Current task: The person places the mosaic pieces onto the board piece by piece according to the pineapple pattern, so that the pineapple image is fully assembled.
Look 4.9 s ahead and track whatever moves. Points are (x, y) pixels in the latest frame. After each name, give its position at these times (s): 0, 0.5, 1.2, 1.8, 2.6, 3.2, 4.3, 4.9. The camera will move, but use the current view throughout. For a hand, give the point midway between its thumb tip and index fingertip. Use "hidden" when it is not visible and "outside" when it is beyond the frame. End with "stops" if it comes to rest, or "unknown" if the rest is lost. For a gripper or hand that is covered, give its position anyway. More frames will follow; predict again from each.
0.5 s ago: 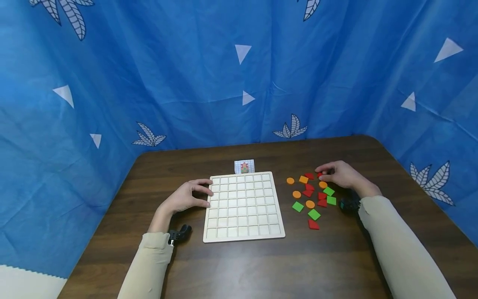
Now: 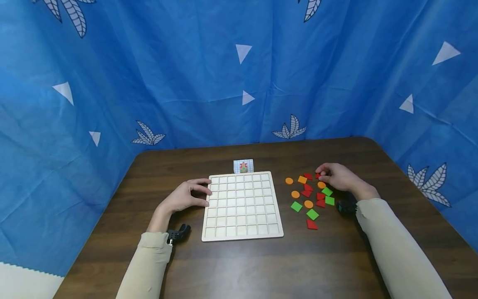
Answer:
red triangle mosaic piece: (318, 175) (313, 172) (272, 167) (246, 174) (240, 185) stops
right hand: (320, 177) (314, 173) (272, 169) (245, 176) (240, 185) (241, 187) (289, 199) (315, 187)

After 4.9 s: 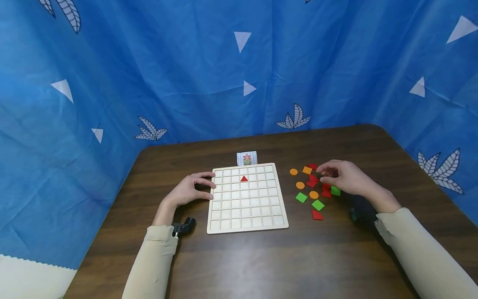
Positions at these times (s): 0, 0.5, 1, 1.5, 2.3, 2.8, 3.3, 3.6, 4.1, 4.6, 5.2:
red quarter-circle mosaic piece: (326, 187) (326, 187) (323, 188) (322, 189) (319, 184) (304, 178) (270, 175) (251, 175) (238, 180) (236, 186) (235, 186)
right hand: (320, 179) (325, 187) (322, 190) (323, 191) (322, 188) (307, 182) (272, 177) (253, 178) (238, 184) (236, 189) (236, 188)

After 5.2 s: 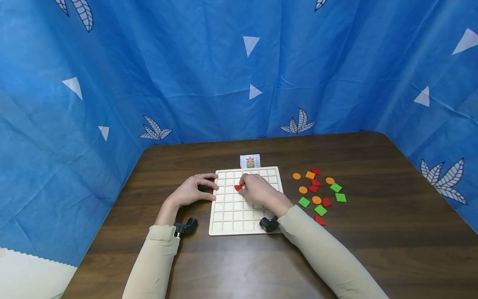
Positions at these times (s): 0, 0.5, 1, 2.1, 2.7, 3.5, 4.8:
orange square mosaic piece: (310, 175) (310, 175) (310, 175) (310, 175) (313, 175) (313, 177) (264, 171)
right hand: (239, 190) (248, 189) (278, 184) (311, 175) (314, 177) (314, 178) (262, 173)

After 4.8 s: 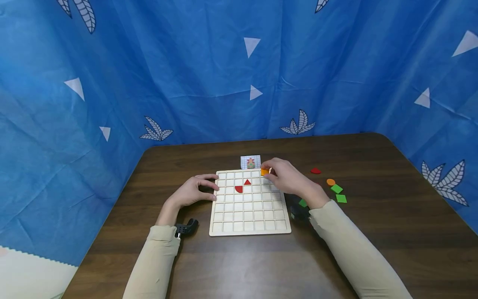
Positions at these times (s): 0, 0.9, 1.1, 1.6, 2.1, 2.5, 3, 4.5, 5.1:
orange square mosaic piece: (264, 172) (248, 188) stops
right hand: (263, 174) (246, 190) (245, 190) (245, 192) (249, 192) (267, 195) (297, 196) (330, 210) (329, 208)

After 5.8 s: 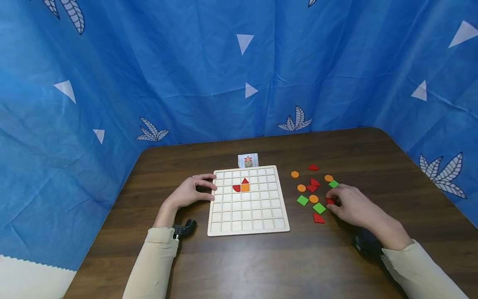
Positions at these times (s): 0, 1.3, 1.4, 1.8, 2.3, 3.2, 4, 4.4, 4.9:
red quarter-circle mosaic piece: (330, 201) (331, 210) (331, 210) (331, 209) (332, 207) (280, 182) (255, 183) stops
right hand: (328, 207) (331, 217) (331, 217) (330, 217) (328, 213) (277, 188) (249, 188) stops

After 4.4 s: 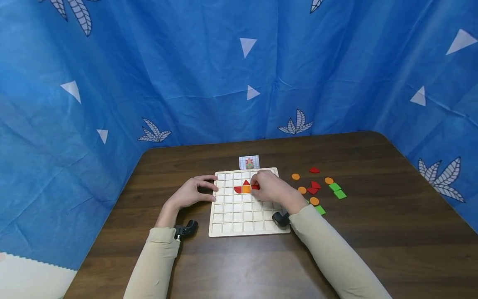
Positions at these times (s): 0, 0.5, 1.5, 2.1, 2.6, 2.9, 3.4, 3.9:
right hand: (250, 191) (252, 189) (252, 190) (273, 192) (306, 201) (316, 219) (317, 229) (317, 226)

